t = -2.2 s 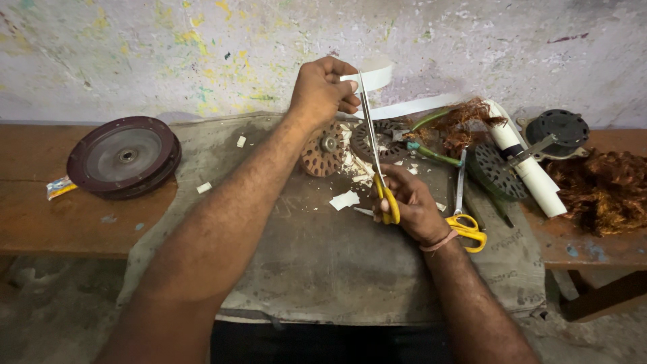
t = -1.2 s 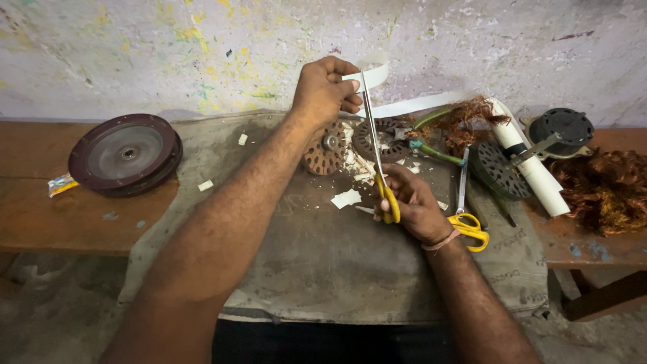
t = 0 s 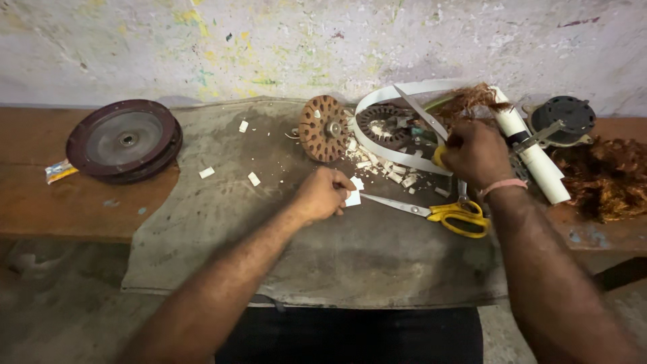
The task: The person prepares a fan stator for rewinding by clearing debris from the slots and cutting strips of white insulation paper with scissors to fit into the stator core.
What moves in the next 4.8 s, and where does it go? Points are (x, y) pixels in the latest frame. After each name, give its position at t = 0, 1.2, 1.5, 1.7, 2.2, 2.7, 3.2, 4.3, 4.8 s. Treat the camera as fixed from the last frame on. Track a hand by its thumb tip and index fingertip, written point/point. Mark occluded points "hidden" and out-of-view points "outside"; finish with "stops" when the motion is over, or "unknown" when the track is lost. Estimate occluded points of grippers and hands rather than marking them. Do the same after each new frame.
yellow-handled scissors: (441, 133) (427, 145) stops
small white insulation paper piece: (353, 198) (364, 201) (361, 201) (360, 201) (362, 201) (364, 202) (364, 202) (365, 197) (367, 197)
left hand: (348, 192)/(354, 188) (356, 194)/(360, 171) (355, 197)/(358, 162) (355, 195)/(357, 173) (354, 198)/(359, 183) (353, 198)/(360, 182) (353, 201)/(358, 191) (368, 204)/(358, 166) (357, 207)/(360, 169)
right hand: (444, 153)/(451, 142) (371, 199)/(363, 191) (369, 202)/(362, 191) (369, 202)/(363, 192) (369, 201)/(362, 194) (376, 207)/(367, 201) (394, 214)/(371, 199) (398, 194)/(394, 188) (375, 195)/(376, 185)

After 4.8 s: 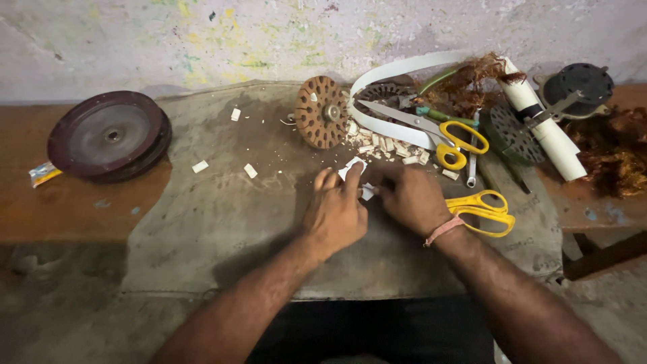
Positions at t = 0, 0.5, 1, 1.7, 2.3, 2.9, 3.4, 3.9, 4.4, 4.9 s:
yellow-handled scissors: (431, 126) (431, 126) (431, 126) (431, 126) (431, 126) (431, 126) (431, 128) (431, 134) (396, 157) (386, 155)
small white insulation paper piece: (367, 192) (365, 192) (370, 193) (374, 184) (374, 180) (376, 186) (376, 184) (356, 140) (361, 85) (364, 64)
left hand: (357, 203)/(358, 161) (355, 205)/(356, 163) (366, 218)/(348, 161) (355, 193)/(383, 149) (352, 189)/(372, 156) (359, 190)/(374, 162) (366, 184)/(374, 166) (358, 135)/(360, 130) (361, 87)/(361, 73) (367, 69)/(365, 57)
right hand: (376, 189)/(376, 178) (376, 191)/(378, 182) (390, 184)/(392, 176) (395, 194)/(377, 180) (397, 202)/(376, 189) (401, 211)/(381, 197) (448, 155)/(444, 141) (438, 181)/(440, 128) (401, 212)/(390, 163) (389, 209)/(388, 161)

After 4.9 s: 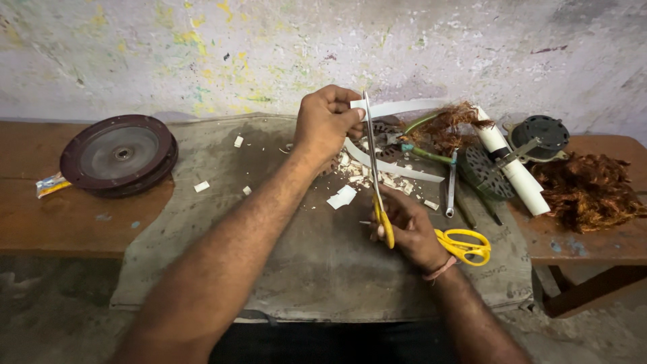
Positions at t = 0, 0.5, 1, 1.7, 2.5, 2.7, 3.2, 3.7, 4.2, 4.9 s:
yellow-handled scissors: (375, 182) (375, 184) (377, 184) (378, 184) (412, 150) (405, 158) stops
small white insulation paper piece: (358, 107) (359, 107) (361, 107) (359, 108) (359, 212) stops
left hand: (361, 111)/(359, 101) (362, 111)/(360, 102) (364, 112)/(362, 102) (363, 113)/(360, 98) (353, 208)/(354, 207) (353, 205)/(357, 203) (352, 210)/(358, 187) (351, 209)/(353, 193) (352, 212)/(356, 196) (349, 212)/(355, 198)
right hand: (377, 229)/(376, 188) (376, 230)/(377, 188) (378, 231)/(377, 189) (380, 230)/(380, 190) (426, 165)/(428, 161) (397, 179)/(399, 173) (365, 211)/(355, 201) (369, 213)/(357, 203) (367, 213)/(356, 207) (382, 223)/(363, 212)

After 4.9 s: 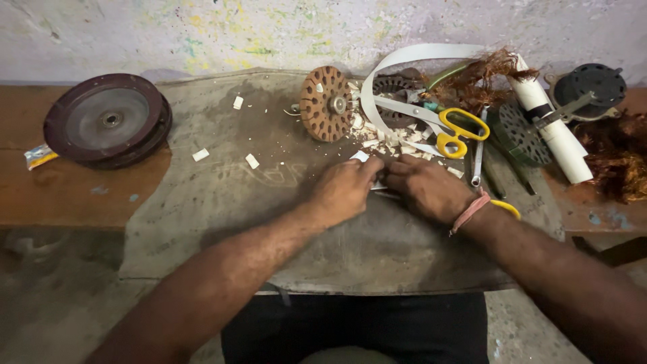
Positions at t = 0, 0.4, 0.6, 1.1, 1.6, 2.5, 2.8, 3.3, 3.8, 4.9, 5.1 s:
small white insulation paper piece: (378, 185) (381, 186) (382, 188) (380, 181) (385, 180) (385, 178) (385, 179) (385, 174) (385, 177) (381, 170) (382, 171)
thin dark metal blade: hidden hidden hidden (401, 167) (389, 176) (390, 173) (391, 173) (393, 175) (389, 173) hidden hidden
left hand: (367, 182)/(376, 167) (364, 187)/(369, 177) (369, 189)/(370, 179) (380, 183)/(369, 141) (381, 197)/(375, 150) (379, 195)/(375, 156) (379, 192)/(379, 146) (383, 193)/(370, 142) (381, 186)/(373, 152) (360, 173)/(380, 125) (361, 174)/(382, 127)
right hand: (406, 195)/(384, 183) (415, 203)/(394, 187) (425, 210)/(400, 190) (427, 187)/(418, 172) (395, 178)/(396, 167) (393, 181)/(384, 163) (395, 176)/(396, 169) (396, 180)/(393, 166) (394, 179)/(386, 165) (405, 185)/(390, 166) (403, 191)/(387, 170)

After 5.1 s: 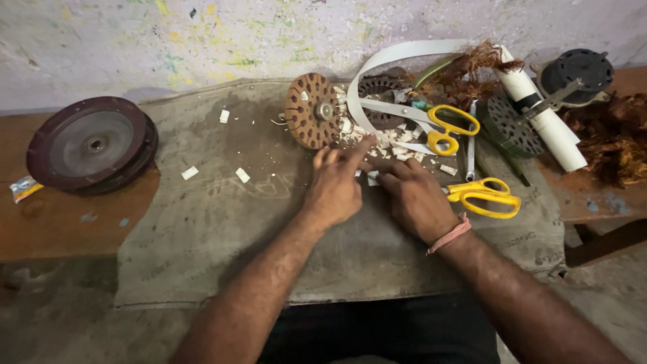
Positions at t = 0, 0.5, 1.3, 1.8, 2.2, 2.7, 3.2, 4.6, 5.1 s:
small white insulation paper piece: (373, 179) (374, 179) (375, 181) (374, 181) (378, 182) (380, 175) (369, 155) (302, 83) (298, 96)
left hand: (352, 183)/(369, 134) (355, 187)/(373, 147) (354, 188)/(368, 154) (356, 189)/(372, 161) (369, 182)/(371, 164) (377, 178)/(381, 150) (350, 155)/(349, 138) (297, 87)/(293, 88) (277, 78)/(276, 77)
right hand: (396, 198)/(378, 177) (395, 190)/(375, 177) (394, 198)/(382, 186) (395, 200)/(376, 185) (402, 214)/(385, 197) (409, 175)/(408, 168) (376, 153)/(376, 150) (300, 96)/(294, 74) (301, 106)/(302, 89)

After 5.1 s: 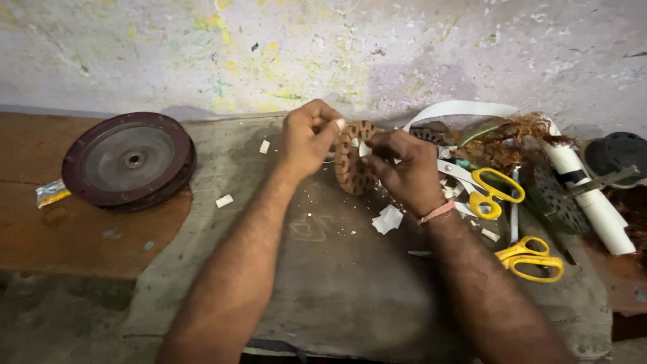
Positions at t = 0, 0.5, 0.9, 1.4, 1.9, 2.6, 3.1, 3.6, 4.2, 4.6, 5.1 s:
rusty slotted fan stator core: (358, 159) (355, 158) (364, 159) (368, 158) (368, 156) (367, 157) (368, 157) (367, 156) (368, 153) (380, 155) (392, 160)
left hand: (342, 126)/(341, 125) (339, 146)/(342, 146) (354, 146)/(355, 146) (362, 146)/(360, 147) (359, 141)/(357, 141) (360, 143)/(364, 120) (361, 142)/(367, 124) (362, 142)/(368, 125) (363, 141)/(369, 123) (373, 141)/(364, 115) (383, 170)/(384, 157)
right hand: (367, 159)/(371, 143) (356, 159)/(354, 150) (367, 158)/(368, 156) (369, 164)/(375, 157) (369, 159)/(381, 148) (378, 158)/(384, 151) (376, 159)/(383, 154) (374, 159)/(382, 156) (373, 153)/(381, 149) (372, 190)/(380, 117) (404, 172)/(399, 127)

